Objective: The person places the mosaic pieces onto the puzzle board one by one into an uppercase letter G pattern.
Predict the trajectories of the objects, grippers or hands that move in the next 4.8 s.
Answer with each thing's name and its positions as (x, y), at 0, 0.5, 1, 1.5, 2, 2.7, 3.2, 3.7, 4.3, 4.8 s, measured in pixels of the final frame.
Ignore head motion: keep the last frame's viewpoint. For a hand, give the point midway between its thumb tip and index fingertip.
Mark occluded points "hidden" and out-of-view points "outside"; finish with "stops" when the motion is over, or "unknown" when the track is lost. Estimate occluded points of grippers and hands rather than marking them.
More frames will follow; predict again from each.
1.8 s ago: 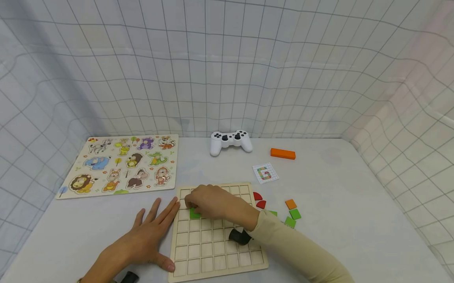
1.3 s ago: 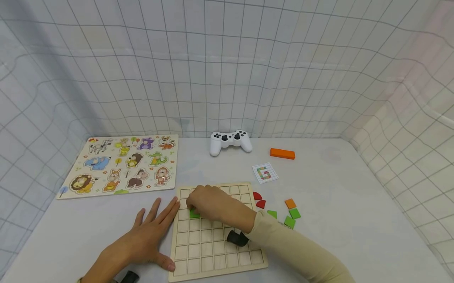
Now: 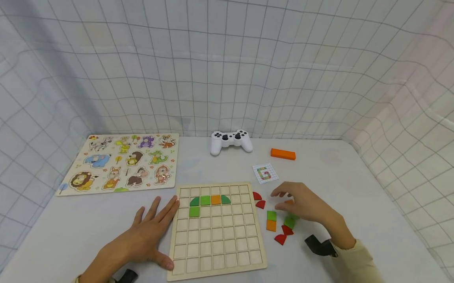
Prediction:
orange square tile: (289, 203) (289, 203) (289, 204) (288, 202) (278, 198) (241, 204) (203, 220) (194, 224) stops
right hand: (266, 203) (283, 201) (284, 202) (282, 202) (274, 199) (236, 206) (199, 219) (191, 223) (190, 222) (198, 221)

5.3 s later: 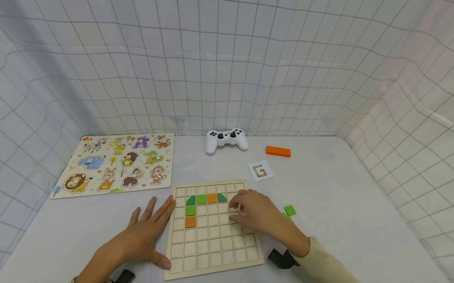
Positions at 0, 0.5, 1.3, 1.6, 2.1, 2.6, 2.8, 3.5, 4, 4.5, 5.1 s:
light green square tile: (267, 212) (267, 212) (268, 213) (267, 210) (266, 208) (264, 205) (265, 203) (221, 218) (197, 232) (193, 234) (190, 234)
right hand: (222, 214) (252, 211) (264, 211) (264, 210) (263, 209) (259, 207) (259, 204) (217, 219) (191, 232) (188, 234) (185, 238)

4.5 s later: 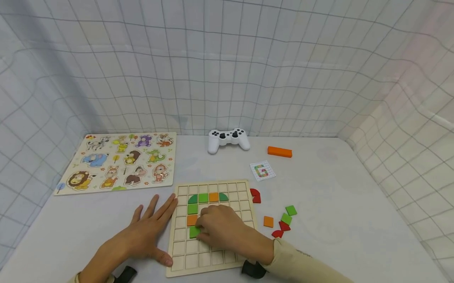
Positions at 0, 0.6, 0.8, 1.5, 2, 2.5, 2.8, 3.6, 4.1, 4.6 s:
red quarter-circle tile: (255, 193) (255, 193) (255, 193) (255, 193) (255, 193) (254, 193) (254, 190) (256, 188) (244, 194) (222, 210)
right hand: (190, 232) (187, 236) (186, 237) (209, 218) (241, 197) (246, 191) (245, 192) (246, 187) (236, 193) (215, 210)

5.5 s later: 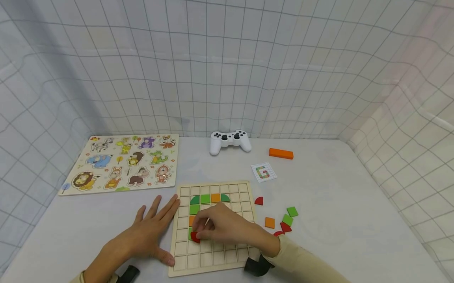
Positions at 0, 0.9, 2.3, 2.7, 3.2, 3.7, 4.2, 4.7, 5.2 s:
red quarter-circle tile: (195, 237) (193, 247) stops
right hand: (189, 234) (185, 244) (186, 245) (187, 247) (186, 246) (208, 236) (245, 224) (271, 215) (283, 212)

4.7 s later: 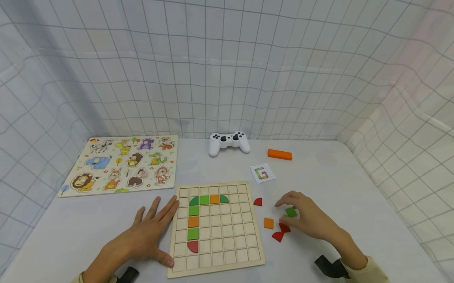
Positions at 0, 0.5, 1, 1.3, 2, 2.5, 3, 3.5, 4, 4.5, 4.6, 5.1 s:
light green square tile: (291, 212) (291, 212) (291, 212) (290, 210) (258, 214) (234, 224) (211, 237) (207, 243) stops
right hand: (270, 216) (282, 213) (282, 213) (281, 212) (249, 216) (223, 226) (201, 240) (197, 245) (196, 246) (200, 246) (204, 244) (235, 227)

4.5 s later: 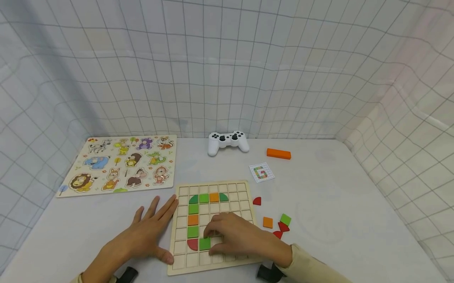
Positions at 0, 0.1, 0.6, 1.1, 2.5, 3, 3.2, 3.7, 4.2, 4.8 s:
orange square tile: (267, 222) (267, 222) (267, 222) (267, 222) (263, 222) (249, 224) (242, 227) (224, 238) (217, 243) (217, 242)
right hand: (199, 246) (203, 244) (234, 226) (252, 223) (253, 224) (239, 227) (233, 231) (214, 242) (207, 246) (207, 246)

